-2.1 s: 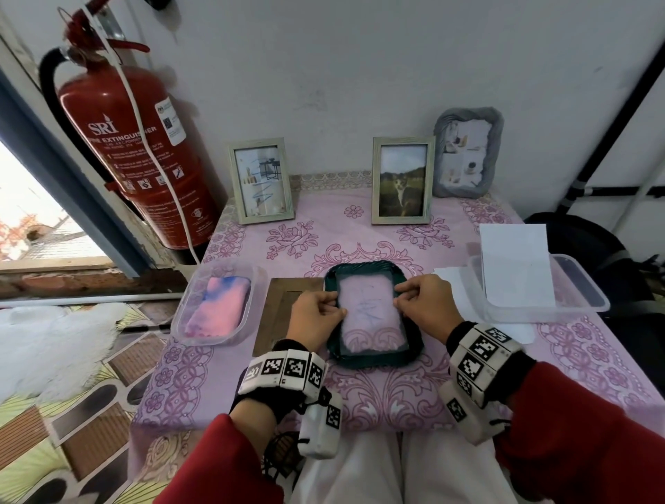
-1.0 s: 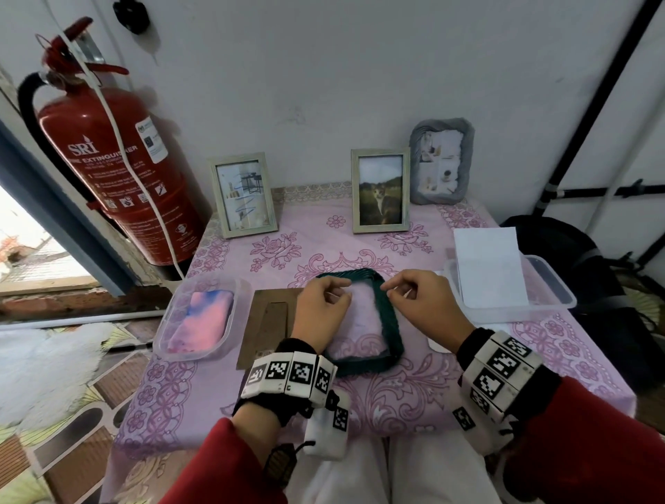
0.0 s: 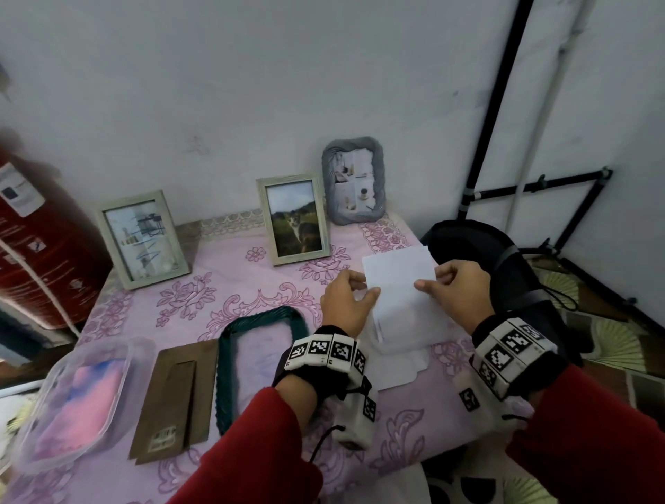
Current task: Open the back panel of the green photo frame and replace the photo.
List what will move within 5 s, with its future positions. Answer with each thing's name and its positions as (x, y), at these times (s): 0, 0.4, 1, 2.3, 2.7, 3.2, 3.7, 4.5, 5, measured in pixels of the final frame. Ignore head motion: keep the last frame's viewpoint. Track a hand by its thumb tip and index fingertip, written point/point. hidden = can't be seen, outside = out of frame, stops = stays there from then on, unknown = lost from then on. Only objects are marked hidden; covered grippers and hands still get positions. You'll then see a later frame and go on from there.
green photo frame: (260, 364) (260, 364) (260, 364) (260, 364) (260, 364) (256, 382) stops
cat photo with rounded corners: (403, 293) (408, 291) (348, 276) (266, 366) stops
brown back panel with stand: (177, 400) (177, 400) (177, 400) (177, 400) (177, 400) (177, 400) (177, 400) (183, 391) (187, 391)
left hand: (377, 289)/(365, 280) (382, 288)/(364, 268) (318, 285)/(308, 264) (234, 373)/(228, 356) (239, 378)/(229, 358) (255, 420)/(234, 374) (252, 420)/(230, 369) (198, 398)/(166, 391) (181, 378)/(160, 371)
right hand: (417, 283)/(433, 277) (430, 269)/(436, 262) (375, 265)/(370, 237) (286, 369)/(289, 328) (289, 368)/(285, 334) (287, 422)/(285, 345) (288, 415)/(289, 349) (288, 404)/(289, 348) (290, 405)/(288, 352)

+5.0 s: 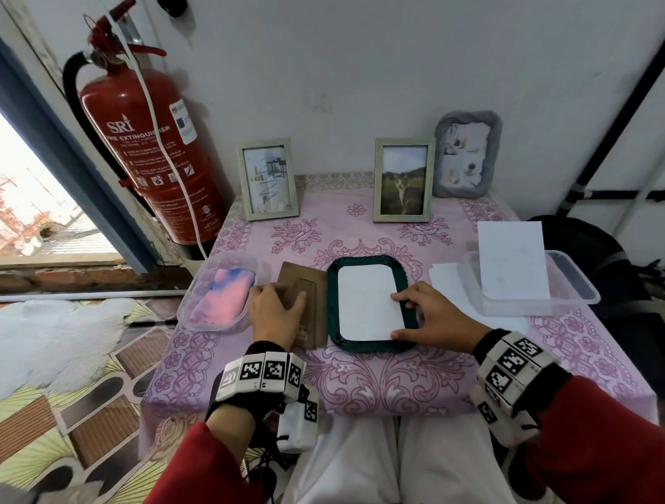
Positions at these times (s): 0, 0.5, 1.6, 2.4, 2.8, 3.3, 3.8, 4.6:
brown back panel with stand: (301, 304) (306, 273) (369, 301) stops
left hand: (301, 291)/(282, 283) (287, 265)/(281, 250) (350, 296)/(337, 283) (351, 304)/(338, 292) (352, 282)/(332, 269) (351, 294)/(327, 269) stops
right hand: (392, 334)/(390, 293) (391, 334)/(391, 293) (395, 319)/(394, 286) (393, 313)/(391, 287) (392, 276)/(394, 265) (382, 293)/(399, 268) stops

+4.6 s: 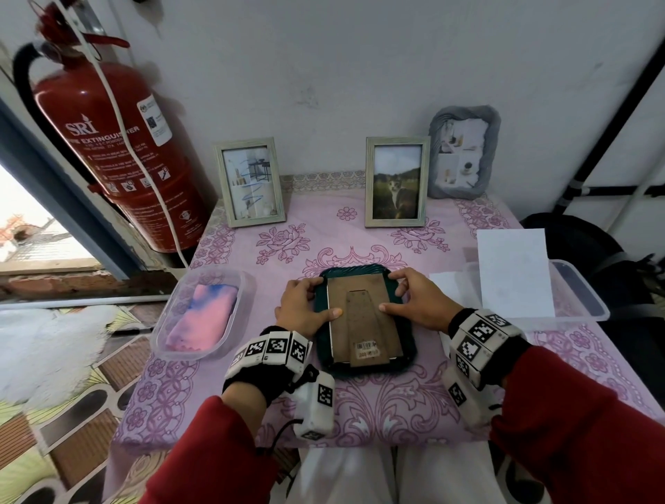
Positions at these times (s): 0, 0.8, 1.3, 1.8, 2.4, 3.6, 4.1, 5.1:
green photo frame: (363, 320) (363, 319) (364, 320) (362, 321) (362, 320) (365, 323) (364, 322) (385, 239)
left hand: (339, 312)/(321, 282) (339, 312)/(323, 282) (336, 305)/(323, 286) (340, 361)/(327, 350) (338, 359)/(331, 353) (332, 366)/(334, 360) (329, 345)/(314, 330) (398, 304)/(393, 273)
right hand: (379, 306)/(388, 276) (380, 305)/(385, 276) (388, 299)/(389, 284) (399, 354)/(407, 351) (398, 357)/(400, 355) (400, 361)/(406, 364) (394, 337)/(386, 328) (392, 235)/(405, 230)

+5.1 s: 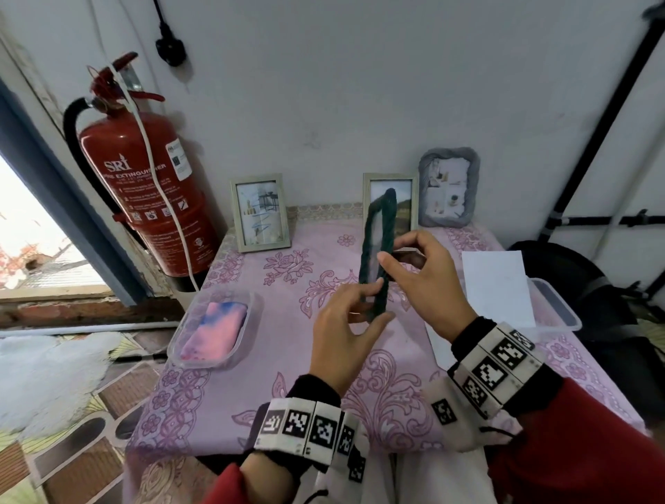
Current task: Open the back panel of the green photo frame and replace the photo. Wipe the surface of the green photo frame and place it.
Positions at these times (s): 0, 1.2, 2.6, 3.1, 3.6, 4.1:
green photo frame: (378, 255) (354, 310) (355, 330) stops
cat photo with rounded corners: (375, 249) (354, 309) (346, 321) stops
pink and blue cloth: (213, 331) (213, 331) (213, 331) (214, 319) (265, 274) (359, 322)
left hand: (390, 311)/(385, 284) (328, 320)/(315, 293) (231, 305)/(229, 303) (227, 310)/(226, 310) (274, 276)/(275, 258) (375, 329)/(372, 308)
right hand: (384, 252)/(394, 247) (378, 322)/(390, 287) (381, 341)/(384, 307) stops

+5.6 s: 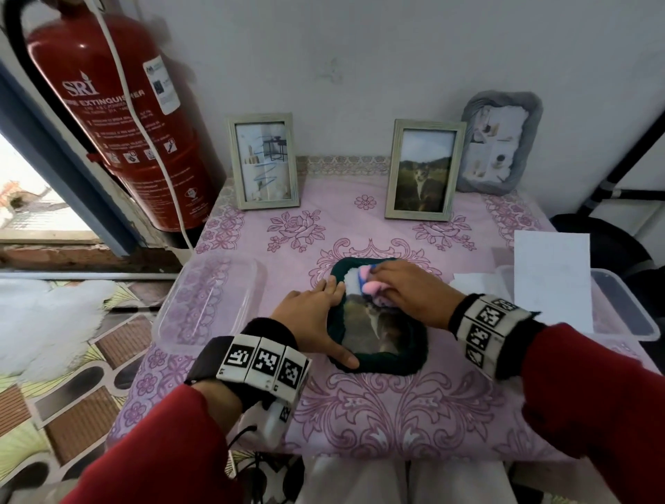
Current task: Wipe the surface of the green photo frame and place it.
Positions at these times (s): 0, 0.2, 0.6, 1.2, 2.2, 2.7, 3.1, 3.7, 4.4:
pink and blue cloth: (371, 285) (361, 312) (392, 298) (394, 330) (371, 325) (400, 320) (407, 320) (404, 326) (354, 300)
left hand: (356, 364)/(345, 277) (356, 363)/(344, 278) (356, 364)/(344, 279) (356, 362)/(344, 278) (355, 363)/(343, 279) (356, 363)/(344, 285) (378, 353)/(383, 298) (380, 317)/(381, 299) (324, 288)/(340, 263)
right hand: (375, 292)/(367, 288) (373, 327)/(358, 317) (399, 307)/(388, 302) (410, 337)/(390, 331) (377, 325)/(364, 324) (391, 316)/(404, 284) (399, 318)/(423, 280) (401, 311)/(400, 274) (401, 290)/(405, 255)

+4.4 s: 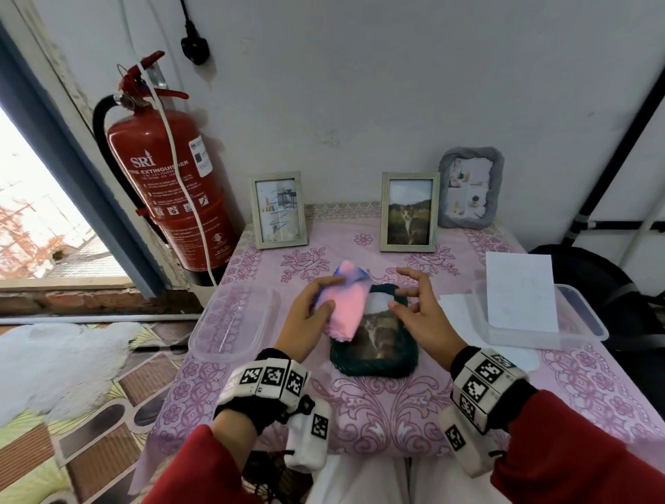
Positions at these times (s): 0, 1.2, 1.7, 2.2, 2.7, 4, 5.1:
green photo frame: (374, 330) (374, 330) (373, 330) (372, 330) (377, 331) (357, 245) (339, 178)
cat photo with rounded corners: (375, 328) (375, 328) (375, 328) (375, 328) (374, 329) (355, 237) (339, 168)
pink and blue cloth: (346, 301) (243, 323) (235, 325) (235, 325) (235, 325) (235, 325) hidden
left hand: (327, 304)/(339, 283) (242, 331)/(243, 302) (251, 304)/(252, 281) (334, 313)/(327, 295) (350, 331)/(328, 315) (325, 217)/(316, 199) (321, 166)/(316, 150)
right hand: (390, 304)/(391, 276) (389, 332)/(388, 304) (390, 332)/(389, 305) (392, 334)/(390, 308) (402, 334)/(396, 308) (385, 241)/(395, 203) (353, 192)/(369, 157)

